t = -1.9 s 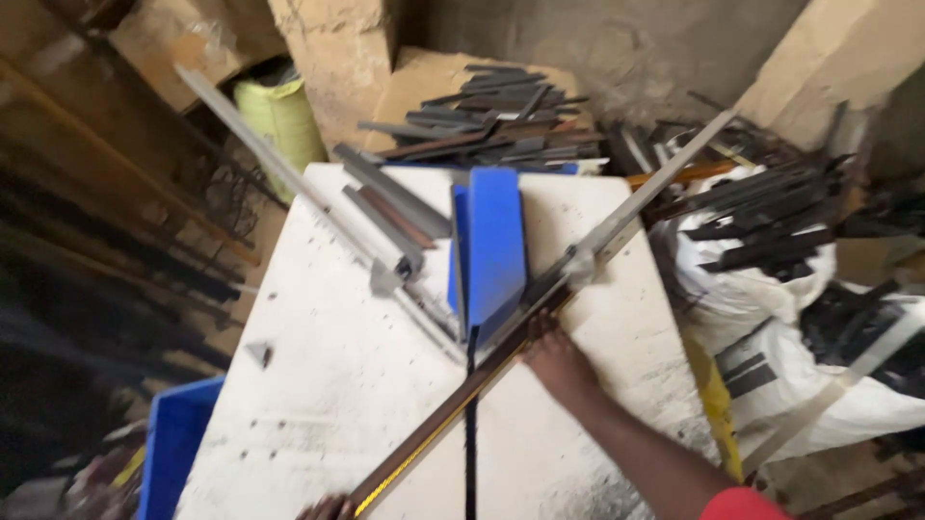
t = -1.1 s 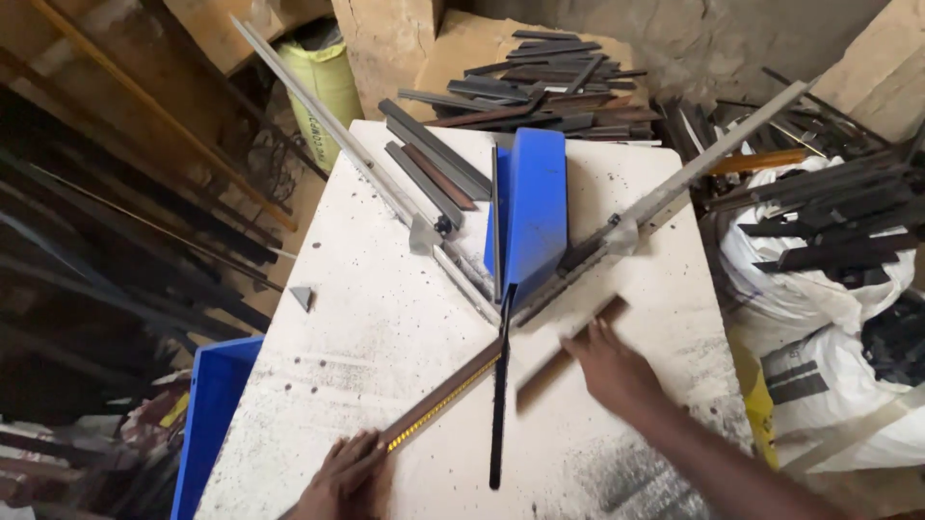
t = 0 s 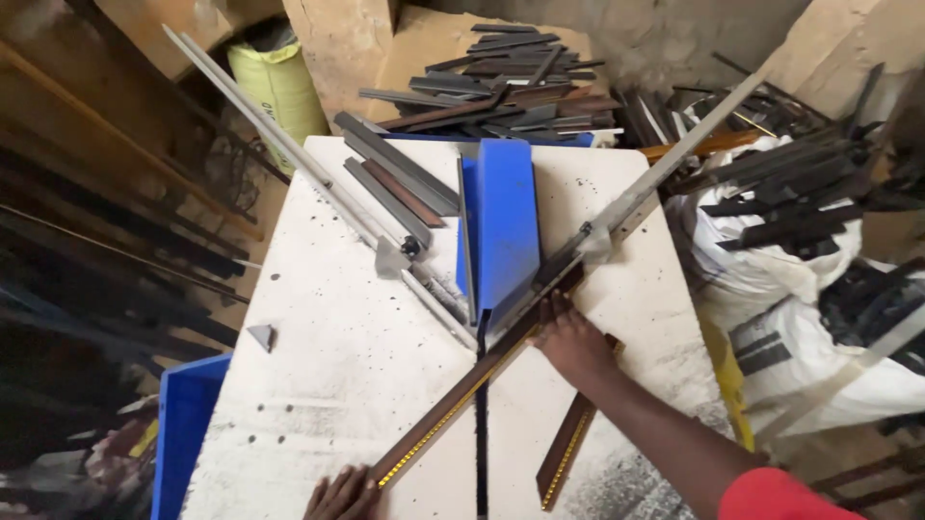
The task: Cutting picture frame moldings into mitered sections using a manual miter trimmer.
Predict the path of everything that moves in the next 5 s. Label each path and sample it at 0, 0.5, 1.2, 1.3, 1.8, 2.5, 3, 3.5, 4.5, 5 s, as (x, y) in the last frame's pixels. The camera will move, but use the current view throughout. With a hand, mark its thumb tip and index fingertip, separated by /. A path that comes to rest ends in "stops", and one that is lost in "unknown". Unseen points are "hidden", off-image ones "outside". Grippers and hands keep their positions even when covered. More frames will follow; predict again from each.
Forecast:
long brown molding with gold trim: (451, 404) (439, 394) (485, 423) (486, 418) (457, 408) (429, 399) (478, 404) (453, 404) (423, 414) (484, 423)
short brown mitered molding piece: hidden hidden (634, 459) (644, 459) (649, 501) stops
short brown mitered molding piece: hidden hidden hidden hidden hidden (537, 318) (626, 481) stops
short brown mitered molding piece: hidden hidden hidden hidden hidden hidden hidden hidden (556, 339) (624, 501)
white sliding miter table with blue guard: (474, 339) (479, 340) (477, 348) (477, 348) (474, 349) (480, 330) (489, 334) (472, 348) (487, 347) (498, 343)
left hand: (375, 495)/(368, 477) (369, 476)/(380, 445) (456, 467)/(467, 442) (458, 459)/(468, 437) (409, 489)/(414, 465) (371, 470)/(380, 442) (434, 461)/(443, 436) unknown
right hand: (533, 343)/(557, 315) (534, 318)/(553, 279) (513, 443)/(529, 392) (515, 434)/(532, 384) (539, 359)/(556, 313) (530, 318)/(548, 280) (528, 429)/(540, 379) (539, 351)/(551, 311) (538, 346)/(553, 305) (535, 429)/(550, 379)

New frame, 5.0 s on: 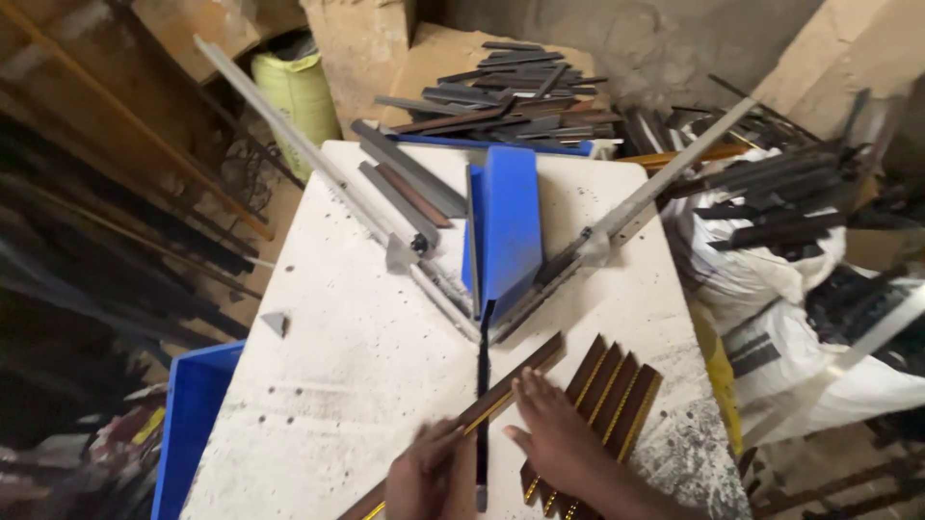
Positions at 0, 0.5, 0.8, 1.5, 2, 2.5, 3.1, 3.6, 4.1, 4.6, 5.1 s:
long brown molding with gold trim: (465, 422) (443, 407) (439, 396) (418, 410) (414, 414) (405, 412) (459, 400) (461, 386) (429, 404) (392, 420) (469, 396)
short brown mitered molding piece: hidden hidden hidden (521, 304) (518, 315) (562, 394) (609, 419) stops
short brown mitered molding piece: hidden hidden hidden hidden hidden hidden hidden hidden hidden (496, 324) (597, 404)
white sliding miter table with blue guard: (477, 344) (462, 348) (466, 337) (466, 338) (464, 341) (464, 341) (464, 341) (464, 341) (459, 345) (450, 342) (466, 338)
left hand: (444, 451)/(456, 428) (377, 503)/(375, 484) (349, 498)/(349, 472) (347, 513)/(352, 467) (344, 513)/(353, 479) (341, 504)/(349, 472) (431, 434)/(437, 416) unknown
right hand: (513, 424)/(527, 376) (522, 346)/(531, 309) (524, 325)/(538, 296) (519, 344)/(519, 309) (506, 366)/(507, 330) (512, 435)/(501, 408) (491, 388)/(502, 347) (513, 348)/(536, 304) (514, 331)/(541, 290) (507, 342)/(514, 305) (501, 419)/(515, 373)

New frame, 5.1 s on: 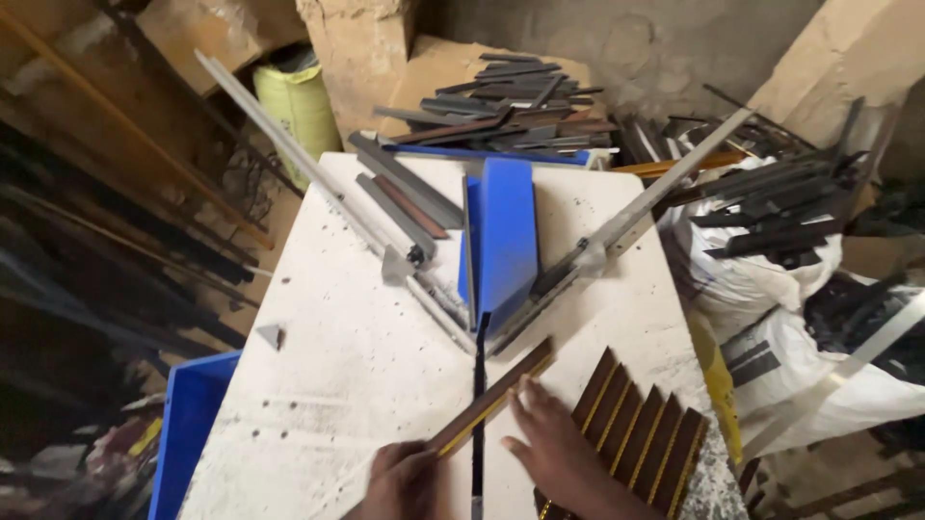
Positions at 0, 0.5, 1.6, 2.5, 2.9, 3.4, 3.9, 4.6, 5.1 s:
long brown molding with gold trim: (477, 412) (458, 399) (428, 420) (466, 409) (446, 393) (419, 423) (499, 394) (454, 403) (426, 424)
short brown mitered molding piece: hidden hidden (575, 362) (612, 430) stops
short brown mitered molding piece: hidden hidden hidden hidden hidden (565, 362) (627, 414) stops
left hand: (428, 466)/(428, 446) (380, 481)/(373, 469) (371, 519)/(375, 468) (384, 480)/(381, 461) (367, 493)/(376, 454) (361, 497)/(374, 455) (464, 447)/(469, 431) (374, 506)/(374, 466) (382, 481)/(382, 456)
right hand: (510, 435)/(524, 388) (535, 354)/(543, 323) (539, 391)/(546, 355) (546, 355)/(556, 319) (529, 328)/(551, 292) (530, 377)/(538, 337) (519, 410)/(534, 367) (530, 341)/(553, 310) (535, 351)/(546, 309)

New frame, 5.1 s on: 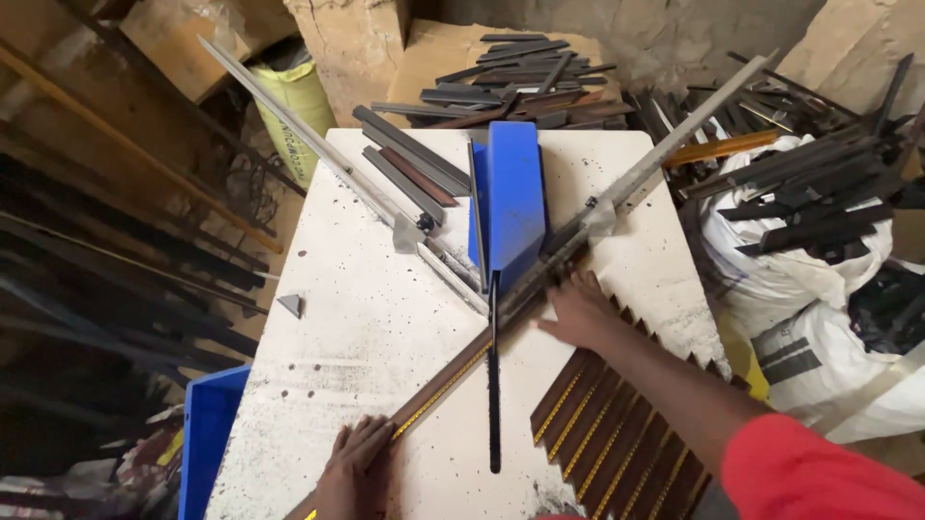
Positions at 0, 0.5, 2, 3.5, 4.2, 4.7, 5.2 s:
long brown molding with gold trim: (429, 393) (473, 382) (445, 393) hidden hidden hidden hidden
short brown mitered molding piece: (542, 293) (564, 396) stops
short brown mitered molding piece: hidden hidden (549, 342) (557, 370) stops
short brown mitered molding piece: hidden hidden hidden (543, 294) (562, 334) (408, 357) (424, 325)
white sliding miter table with blue guard: (486, 325) (487, 321) (488, 332) (488, 329) (483, 344) (483, 344) (483, 336)
left hand: (387, 445)/(387, 422) (453, 407)/(455, 390) (395, 455)/(401, 431) (342, 428)/(338, 413) (366, 443)/(362, 423) (468, 351)/(453, 312) (467, 339)/(450, 289)
right hand: (536, 325)/(550, 284) (513, 393)/(527, 348) (571, 359)/(539, 329) (541, 311)/(561, 292) (632, 327)/(614, 301) (591, 378)/(590, 347) (700, 415)/(706, 384)

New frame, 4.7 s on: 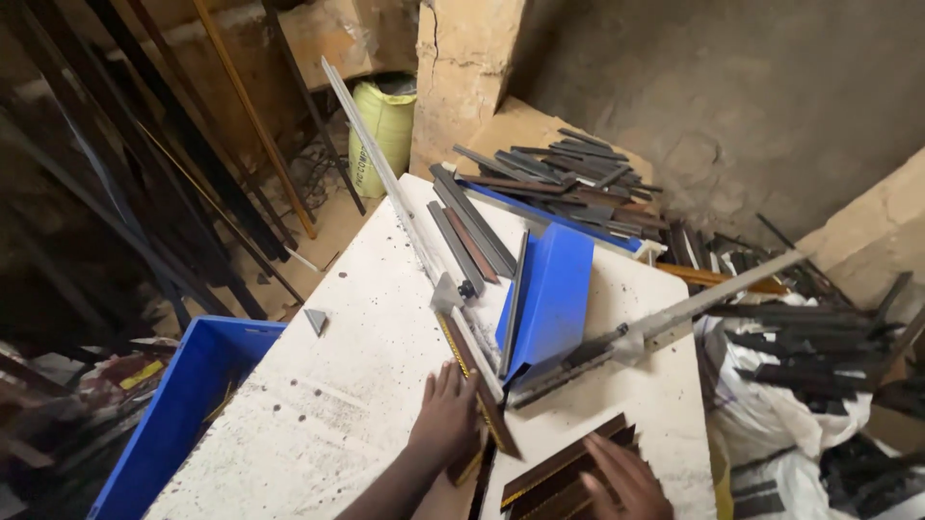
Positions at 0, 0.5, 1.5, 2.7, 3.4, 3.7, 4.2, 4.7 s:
short brown mitered molding piece: (565, 462) (565, 462) (565, 462) (565, 462) (587, 467) (597, 471) (481, 405) (515, 375)
short brown mitered molding piece: (571, 451) (571, 451) (558, 469) (505, 395) (480, 363) (391, 457) (341, 478) (341, 478)
short brown mitered molding piece: (478, 387) (487, 366) (449, 409) (376, 433) stops
white sliding miter table with blue guard: (484, 404) (490, 401) (485, 424) (505, 417) (499, 395) (495, 416) (495, 416) (514, 401)
left hand: (473, 412)/(468, 369) (474, 399)/(469, 346) (454, 412)/(444, 367) (490, 395)/(480, 338) (496, 375)/(476, 324) (404, 446)/(406, 424) (483, 430)/(471, 393) (499, 384)/(488, 334)
right hand: (588, 474)/(592, 442) outside/(699, 517) (626, 435)/(601, 412) outside (642, 438)/(621, 407) (661, 459)/(654, 444) (585, 474)/(578, 452) outside

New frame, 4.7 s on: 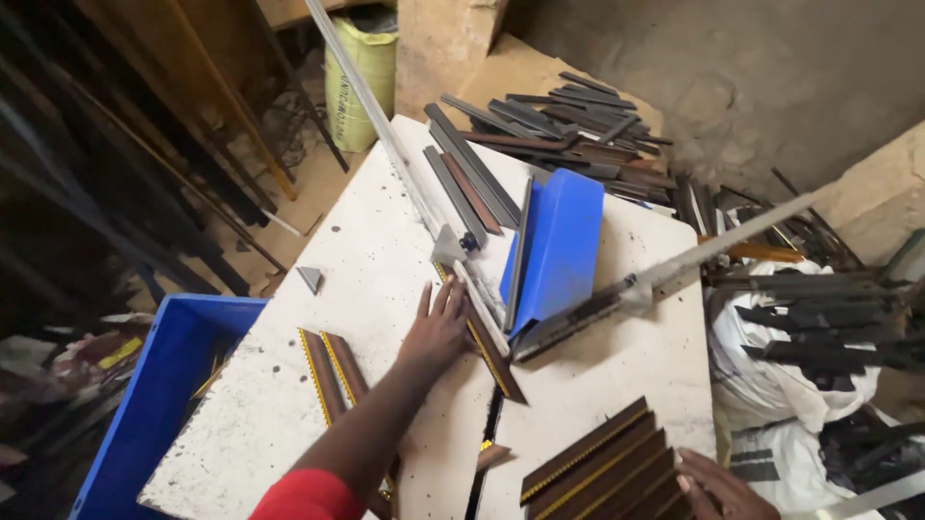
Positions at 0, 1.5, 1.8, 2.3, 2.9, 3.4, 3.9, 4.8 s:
short brown mitered molding piece: (619, 488) (619, 488) (619, 488) (619, 488) (619, 488) (619, 488) (619, 488) (577, 470)
short brown mitered molding piece: (604, 471) (604, 471) (604, 471) (604, 471) (578, 457) (460, 399) (468, 353) (364, 422)
short brown mitered molding piece: (588, 452) (461, 377) (472, 343) (455, 325) (351, 429) (338, 420) stops
short brown mitered molding piece: (480, 335) (286, 446) stops
white sliding miter table with blue guard: (487, 361) (471, 392) (482, 370) (476, 360) (467, 386) (467, 386) (474, 372) (477, 374)
left hand: (475, 344)/(463, 294) (464, 367)/(454, 336) (452, 342)/(455, 299) (462, 340)/(445, 290) (382, 429)/(373, 391) (459, 383)/(452, 345) (464, 355)/(459, 299) (385, 400)/(378, 361)
right hand: (687, 482)/(685, 467) (639, 479)/(635, 463) (685, 494)/(687, 485) (687, 489)/(688, 469) (641, 445)/(640, 433) (598, 436)/(598, 421) unknown

